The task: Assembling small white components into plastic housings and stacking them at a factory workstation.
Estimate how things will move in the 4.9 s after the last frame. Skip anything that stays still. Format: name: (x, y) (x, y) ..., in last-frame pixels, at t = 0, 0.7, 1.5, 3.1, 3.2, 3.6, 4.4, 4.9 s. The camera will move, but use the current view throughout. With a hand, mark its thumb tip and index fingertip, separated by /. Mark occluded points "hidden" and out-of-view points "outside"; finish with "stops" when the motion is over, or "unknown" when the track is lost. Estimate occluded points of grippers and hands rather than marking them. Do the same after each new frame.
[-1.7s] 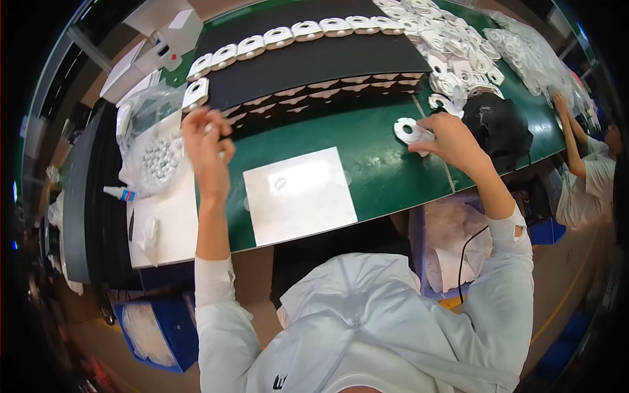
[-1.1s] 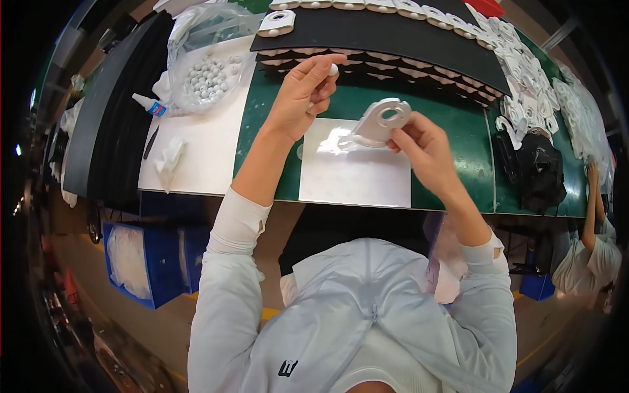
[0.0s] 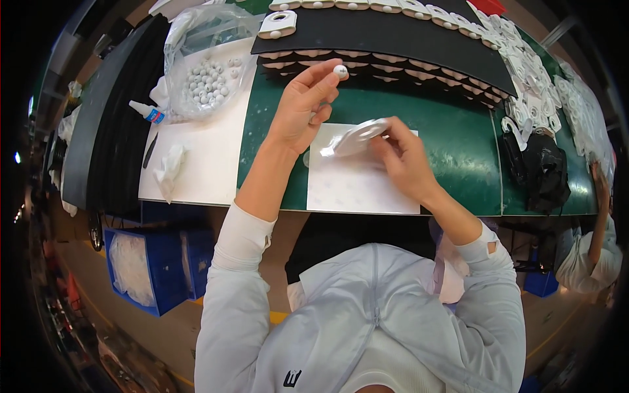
white plastic housing: (359, 137) (411, 98) (340, 33) (316, 21) stops
white plastic housing: hidden hidden hidden (537, 114) (538, 113) (447, 139) (366, 129) (360, 134)
small white ball: (340, 72) (376, 104) (337, 69) (315, 31) stops
left hand: (335, 76)/(340, 64) (374, 116)/(372, 101) (343, 79)/(341, 76) (336, 83)/(340, 72) (336, 84)/(338, 73) (332, 78)/(339, 75) (336, 78)/(342, 67) (335, 76)/(343, 68)
right hand: (376, 141)/(371, 132) (412, 108)/(400, 99) (363, 38)/(358, 27) (541, 119)/(549, 110) (541, 120)/(548, 112) (465, 154)/(463, 142) (378, 142)/(374, 131) (371, 142)/(371, 134)

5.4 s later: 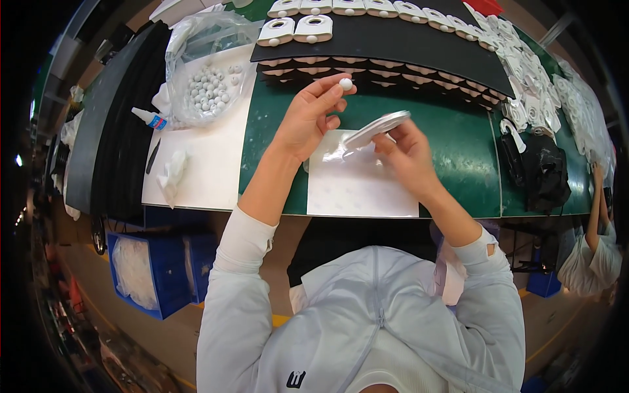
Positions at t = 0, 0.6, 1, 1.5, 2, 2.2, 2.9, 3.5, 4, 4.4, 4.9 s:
white plastic housing: (376, 130) (408, 104) (395, 101) (356, 32) (350, 30) stops
white plastic housing: hidden hidden hidden hidden hidden hidden (518, 120) (476, 118) (366, 133) (353, 141) (348, 148)
small white ball: (346, 84) (371, 111) (373, 122) (362, 45) (353, 42) stops
handful of small white balls: hidden hidden hidden hidden hidden hidden hidden (218, 83) (205, 60) (296, 109) (327, 99)
left hand: (342, 89)/(347, 78) (370, 119)/(375, 104) (375, 138)/(362, 121) (291, 69)/(313, 69) (276, 71)/(285, 64) (227, 63)/(220, 53) (239, 83)/(222, 62) (242, 72)/(234, 70) (201, 46)/(204, 53) (304, 75)/(323, 81) (342, 73)/(356, 73)
right hand: (376, 137)/(374, 125) (405, 113)/(396, 104) (396, 116)/(386, 106) (362, 22)/(363, 21) (416, 20)/(418, 12) (519, 97)/(522, 94) (528, 134)/(530, 123) (489, 128)/(489, 123) (379, 142)/(374, 131) (367, 147)/(365, 140) (366, 150)/(363, 140)

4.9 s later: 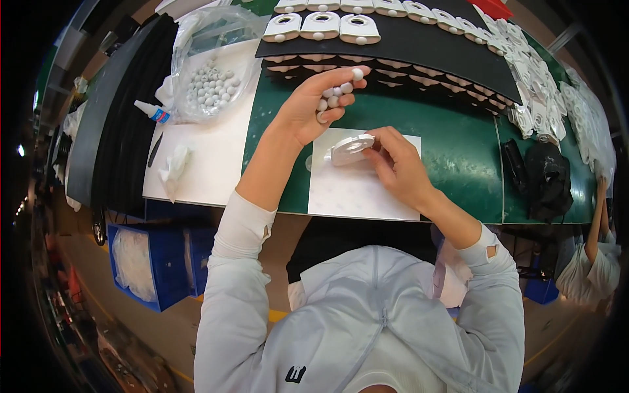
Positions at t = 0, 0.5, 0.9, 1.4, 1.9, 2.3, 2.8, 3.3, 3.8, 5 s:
white plastic housing: (352, 148) (422, 102) (421, 101) (409, 98) (410, 30) (396, 32) stops
white plastic housing: hidden hidden hidden hidden hidden hidden (555, 128) (401, 132) (361, 143) (423, 106)
handful of small white balls: (333, 97) (342, 103) (354, 105) (352, 108) (343, 105) (330, 106) (331, 104) (331, 107) (333, 108) (350, 111)
left hand: (349, 71)/(363, 72) (379, 105)/(380, 96) (383, 115)/(379, 103) (386, 133)/(365, 114) (358, 85)/(355, 88) (342, 83)/(349, 81) (342, 74)/(353, 78) (354, 84)/(357, 73) (351, 76)/(358, 77) (382, 109)/(389, 101)
right hand: (371, 150)/(368, 140) (419, 111)/(410, 101) (419, 109)/(410, 98) (410, 112)/(401, 99) (417, 27)/(417, 23) (466, 37)/(463, 36) (554, 141)/(555, 136) (421, 140)/(414, 136) (375, 148)/(374, 141) (423, 114)/(414, 103)

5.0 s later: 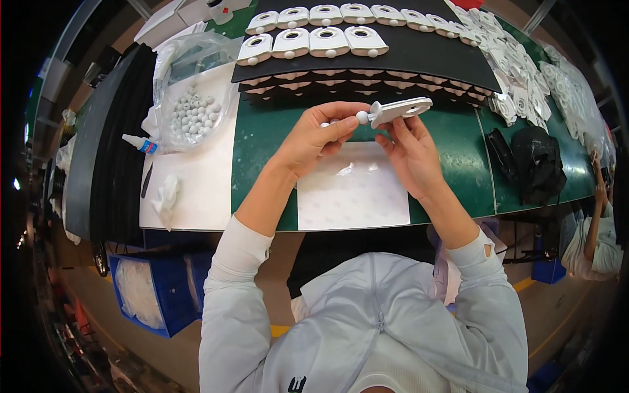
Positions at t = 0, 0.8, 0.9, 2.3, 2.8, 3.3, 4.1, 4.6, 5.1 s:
white plastic housing: (400, 110) (364, 99) (337, 91) (253, 141) (415, 38) (400, 43) stops
white plastic housing: hidden hidden hidden hidden hidden hidden hidden (527, 74) (347, 147)
handful of small white balls: (327, 125) (288, 129) (231, 150) hidden hidden (259, 148) (308, 122) hidden hidden
crumpled white tissue: (166, 198) (166, 198) (166, 198) (195, 173) (185, 174) (179, 181) stops
left hand: (359, 120)/(365, 110) (324, 146)/(314, 107) (262, 145)/(250, 124) (207, 178)/(203, 170) (196, 174)/(190, 160) (275, 121)/(284, 110) (323, 89)/(335, 90) (328, 93)/(336, 92) (314, 95)/(319, 82)
right hand: (400, 118)/(390, 108) (376, 107)/(365, 92) (358, 98)/(346, 86) (263, 134)/(255, 121) (426, 32)/(421, 25) (443, 36)/(439, 33) (511, 103)/(498, 76) (532, 88)/(532, 82) (363, 154)/(358, 146)

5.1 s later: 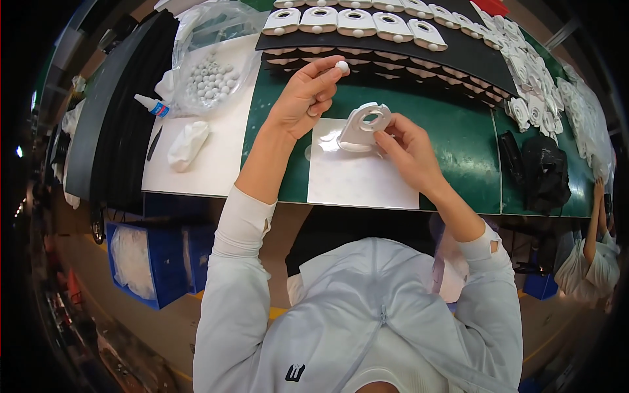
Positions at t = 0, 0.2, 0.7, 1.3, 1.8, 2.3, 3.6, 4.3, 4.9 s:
white plastic housing: (364, 127) (358, 132) (355, 138) (411, 98) (405, 99) (393, 95) (458, 47) stops
handful of small white balls: hidden hidden (316, 102) (331, 99) (337, 104) (342, 113) (310, 105) stops
left hand: (338, 71)/(343, 60) (335, 70)/(341, 62) (337, 72)/(345, 59) (369, 108)/(369, 91) (377, 120)/(374, 104) (380, 130)/(366, 118) (325, 76)/(331, 73) (322, 63)/(340, 72) (336, 73)/(340, 66)
right hand: (380, 135)/(375, 127) (372, 138)/(369, 132) (373, 139)/(371, 134) (413, 106)/(402, 96) (409, 106)/(398, 97) (401, 98)/(393, 94) (527, 116)/(527, 104) (547, 125)/(548, 112) (535, 126)/(532, 115)

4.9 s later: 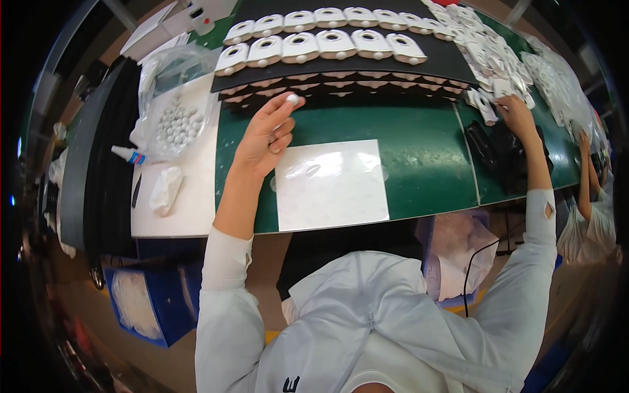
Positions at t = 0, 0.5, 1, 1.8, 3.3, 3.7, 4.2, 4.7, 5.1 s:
white plastic housing: (502, 91) (375, 132) (317, 157) (360, 122) (351, 119) (448, 42) (432, 53) stops
white plastic housing: hidden hidden hidden hidden hidden hidden hidden (496, 97) (377, 125)
handful of small white balls: (271, 140) (273, 139) (275, 137) hidden (296, 139) (274, 135) stops
left hand: (287, 103)/(291, 94) (289, 102)/(295, 96) (288, 101)/(295, 92) (306, 113)/(311, 98) (341, 162)/(330, 117) (282, 101)/(296, 98) (281, 125)/(285, 103) (270, 97)/(290, 108) (278, 95)/(291, 95)
right hand: (504, 108)/(499, 98) (394, 141)/(389, 136) (332, 161)/(330, 155) (356, 133)/(350, 123) (358, 133)/(349, 120) (457, 46)/(456, 35) (477, 71)/(483, 69) (503, 101)/(508, 101) (393, 134)/(387, 129)

